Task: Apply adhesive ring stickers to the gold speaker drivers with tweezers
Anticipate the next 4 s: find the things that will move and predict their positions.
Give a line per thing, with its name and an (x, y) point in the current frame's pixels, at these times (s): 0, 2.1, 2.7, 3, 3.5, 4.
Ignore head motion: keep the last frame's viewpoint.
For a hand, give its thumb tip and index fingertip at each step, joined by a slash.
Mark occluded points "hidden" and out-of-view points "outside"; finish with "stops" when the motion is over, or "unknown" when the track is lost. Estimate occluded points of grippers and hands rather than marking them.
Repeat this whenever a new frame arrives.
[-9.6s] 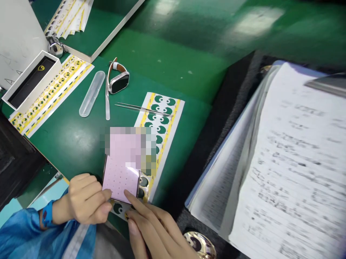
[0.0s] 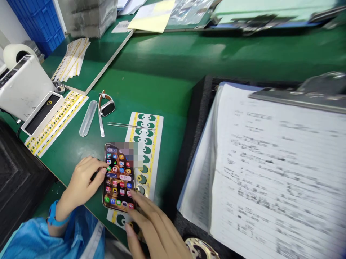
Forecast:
smartphone: (119, 177) (84, 189) hidden hidden hidden (97, 165)
left hand: (104, 169)/(108, 169) (88, 157)/(87, 141) unknown
right hand: (132, 221)/(125, 208) (195, 248)/(207, 199) unknown

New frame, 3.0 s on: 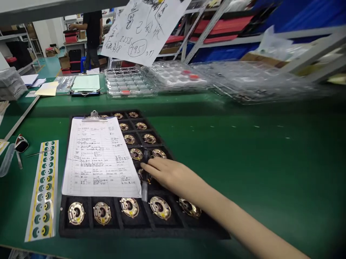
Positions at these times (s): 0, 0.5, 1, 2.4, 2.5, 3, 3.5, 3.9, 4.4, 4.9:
black pen with clear cap: (145, 177) (136, 147) (147, 130) (106, 121) (106, 121) (104, 126) (103, 127) (101, 127) (101, 127) (100, 130)
clipboard with handwritten sheets: (99, 153) (99, 153) (99, 153) (102, 162) (101, 162) (102, 163) (98, 164) (97, 163) stops
right hand: (156, 167)/(140, 167) (136, 144)/(138, 159) (133, 131)/(134, 135) (108, 132)/(110, 126) (108, 133)/(108, 128) (103, 139)/(102, 136) (100, 142)/(101, 144) (97, 143)/(98, 143) (96, 144)/(97, 144) (109, 116)/(111, 113)

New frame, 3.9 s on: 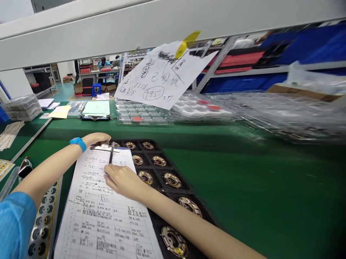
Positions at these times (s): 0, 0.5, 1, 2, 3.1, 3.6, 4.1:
black pen with clear cap: (111, 155) (111, 155) (110, 158) (104, 148) hidden hidden hidden
right hand: (105, 176)/(107, 175) (105, 177)/(106, 177) (120, 144)/(123, 142) (121, 132)/(120, 137) unknown

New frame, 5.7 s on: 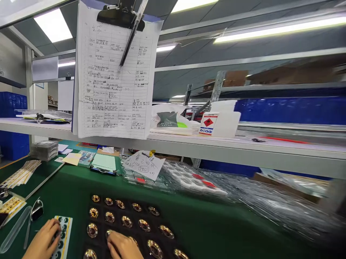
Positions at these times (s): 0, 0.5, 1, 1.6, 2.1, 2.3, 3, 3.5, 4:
left hand: (59, 233)/(61, 234) (58, 239)/(62, 237) stops

